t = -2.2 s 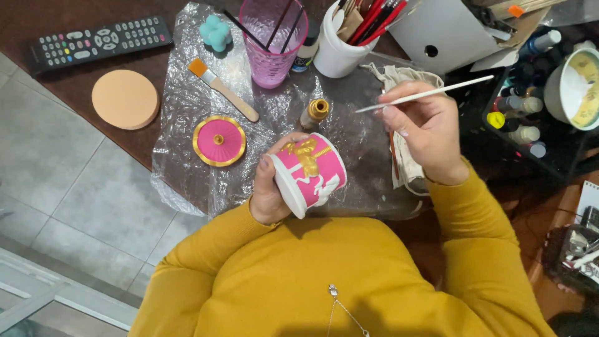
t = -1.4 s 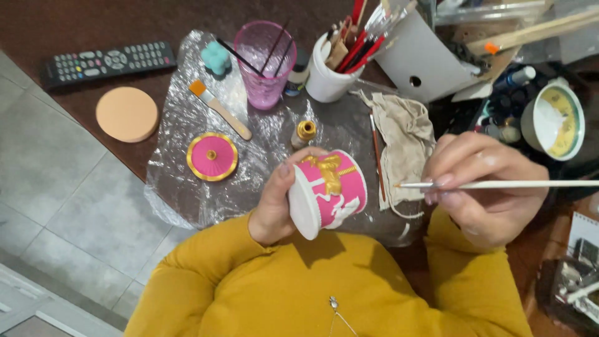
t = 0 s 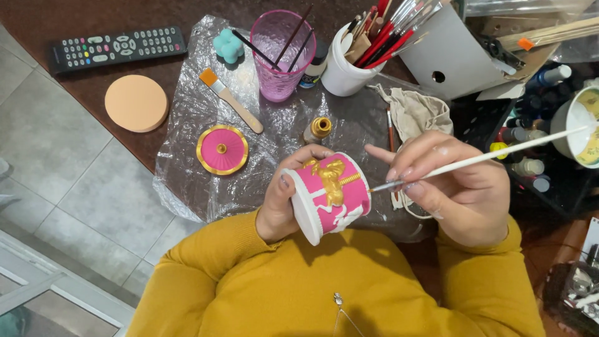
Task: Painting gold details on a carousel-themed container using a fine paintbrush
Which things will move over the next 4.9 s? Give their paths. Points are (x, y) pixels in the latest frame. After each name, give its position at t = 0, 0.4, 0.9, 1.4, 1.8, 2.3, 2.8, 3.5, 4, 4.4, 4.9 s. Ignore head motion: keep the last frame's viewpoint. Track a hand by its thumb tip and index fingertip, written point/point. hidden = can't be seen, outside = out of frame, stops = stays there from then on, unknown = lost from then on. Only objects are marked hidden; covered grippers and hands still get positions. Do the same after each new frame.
fine white-handled paintbrush: (477, 159) (461, 158) (461, 211) (450, 231) (448, 230) (450, 228) (461, 212) stops
left hand: (289, 182)/(329, 160) (286, 179)/(322, 155) (300, 188)/(321, 155) (300, 186)/(315, 153) (298, 186)/(316, 154) (297, 187)/(315, 155) (312, 195)/(315, 154) stops
right hand: (411, 184)/(406, 178) (395, 188)/(391, 179) (382, 209)/(385, 202) (374, 223)/(373, 212) (374, 223)/(371, 210) (372, 226)/(369, 215) (385, 218)/(383, 211) (379, 218)/(373, 212) stops

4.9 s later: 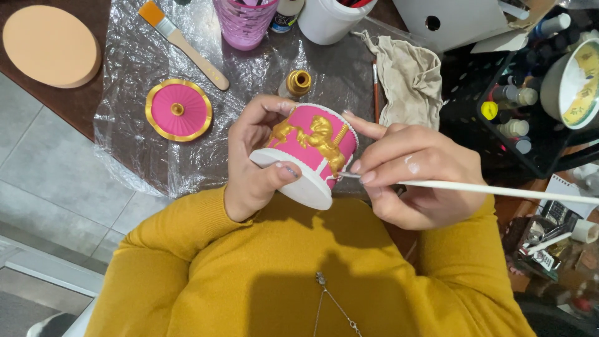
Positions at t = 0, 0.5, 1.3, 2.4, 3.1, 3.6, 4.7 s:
pink carousel container: (307, 154) (306, 154) (311, 153) (310, 152) (308, 151) (302, 164) (269, 153)
fine white-handled paintbrush: (470, 188) (470, 189) (447, 208) (435, 220) (469, 177) (506, 112) (337, 123)
left hand: (294, 166)/(291, 112) (293, 165)/(292, 112) (274, 128)/(304, 117) (272, 125)/(303, 116) (264, 116)/(301, 114) (263, 110)/(325, 139) (232, 100)/(286, 121)
right hand: (373, 191)/(368, 183) (373, 191)/(367, 183) (363, 185)/(361, 175) (357, 186)/(355, 178) (375, 165)/(373, 156) (467, 110)/(461, 102) (308, 138)/(316, 129)

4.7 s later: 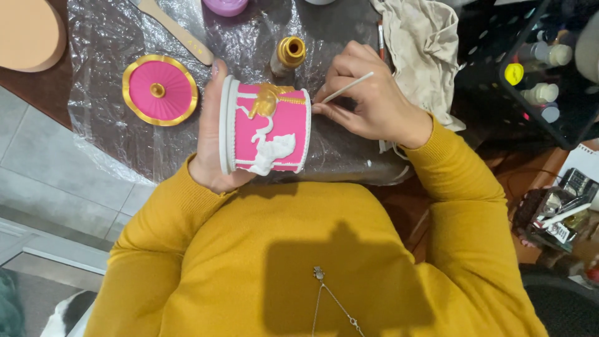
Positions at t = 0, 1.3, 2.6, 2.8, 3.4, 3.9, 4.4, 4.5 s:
pink carousel container: (265, 128) (301, 153) (304, 160) stops
fine white-handled paintbrush: (343, 90) (449, 35) (427, 55) (428, 57) stops
left hand: (216, 68)/(283, 90) (277, 109)/(322, 126) (293, 112)/(307, 139) (292, 112)/(309, 137) (293, 111)/(306, 138) (294, 110)/(309, 136) stops
right hand: (309, 109)/(318, 98) (378, 91)/(374, 84) (338, 131)/(332, 130) (335, 131)/(331, 129) (338, 134)/(329, 133) (335, 132)/(330, 130) (344, 134)/(331, 135) (339, 134)/(329, 132)

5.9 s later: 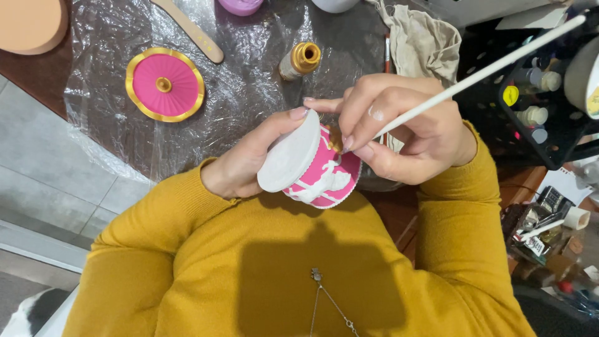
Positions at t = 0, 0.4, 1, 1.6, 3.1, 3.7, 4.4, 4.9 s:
fine white-handled paintbrush: (459, 87) (457, 88) (463, 87) (491, 143) (411, 210) (410, 213) (410, 212) (416, 214)
left hand: (304, 114)/(318, 137) (305, 113)/(318, 137) (305, 113)/(324, 139) (306, 116)/(331, 140) (298, 114)/(320, 137) (303, 115)/(309, 142) (301, 114)/(302, 141) (300, 114)/(314, 143)
right hand: (358, 145)/(350, 144) (360, 146)/(350, 145) (361, 145)/(351, 141) (390, 146)/(384, 145) (370, 182)/(368, 173) (378, 183)/(366, 177) (385, 180)/(366, 176) (385, 184)/(372, 176)

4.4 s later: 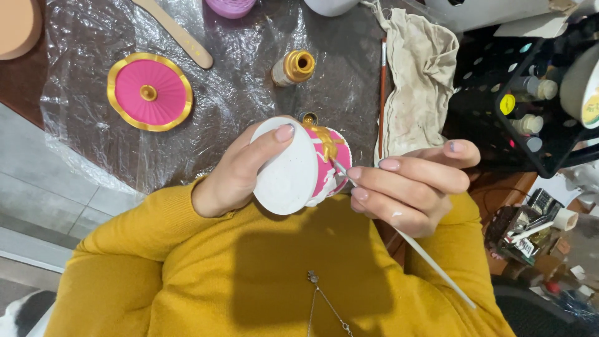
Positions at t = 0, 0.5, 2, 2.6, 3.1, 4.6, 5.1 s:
fine white-handled paintbrush: (403, 234) (409, 236) (414, 237) (475, 129) (457, 134) (446, 125) (444, 127)
left hand: (292, 128)/(294, 154) (291, 128)/(306, 156) (292, 128)/(310, 152) (289, 127)/(301, 149) (292, 130)/(303, 154) (296, 140)/(310, 155) (293, 136)/(317, 152)
right hand: (378, 202)/(359, 194) (378, 206)/(366, 194) (376, 202)/(367, 195) (409, 141)/(400, 144) (390, 150)/(380, 150) (379, 147)/(372, 149) (379, 149)/(372, 152)

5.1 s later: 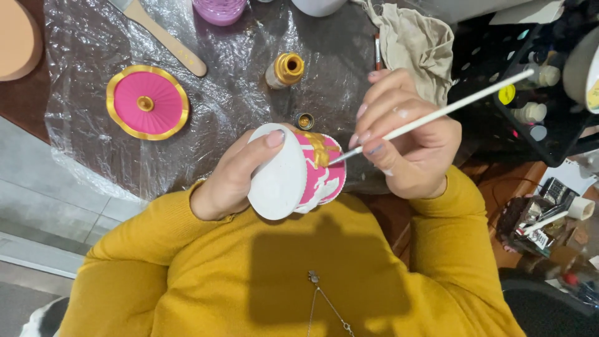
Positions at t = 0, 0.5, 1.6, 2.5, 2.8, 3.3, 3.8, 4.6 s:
pink carousel container: (295, 170) (292, 177) (307, 200) (282, 169) (283, 170) (288, 167) (281, 161) (283, 163)
fine white-handled paintbrush: (431, 117) (454, 118) (377, 174) (374, 145) (371, 146) (435, 154) (387, 203) (371, 205)
left hand: (284, 135)/(311, 150) (271, 129)/(307, 153) (301, 243)/(283, 165) (292, 211)/(244, 153) (288, 218)/(244, 153) (290, 220)/(252, 162) (288, 211)/(254, 166) (292, 215)/(256, 172)
right hand: (366, 143)/(362, 147) (415, 116)/(398, 109) (336, 262)/(351, 151) (350, 129)/(343, 130) (349, 129)/(343, 128) (400, 138)/(403, 142) (341, 186)/(346, 187) (331, 189)/(330, 193)

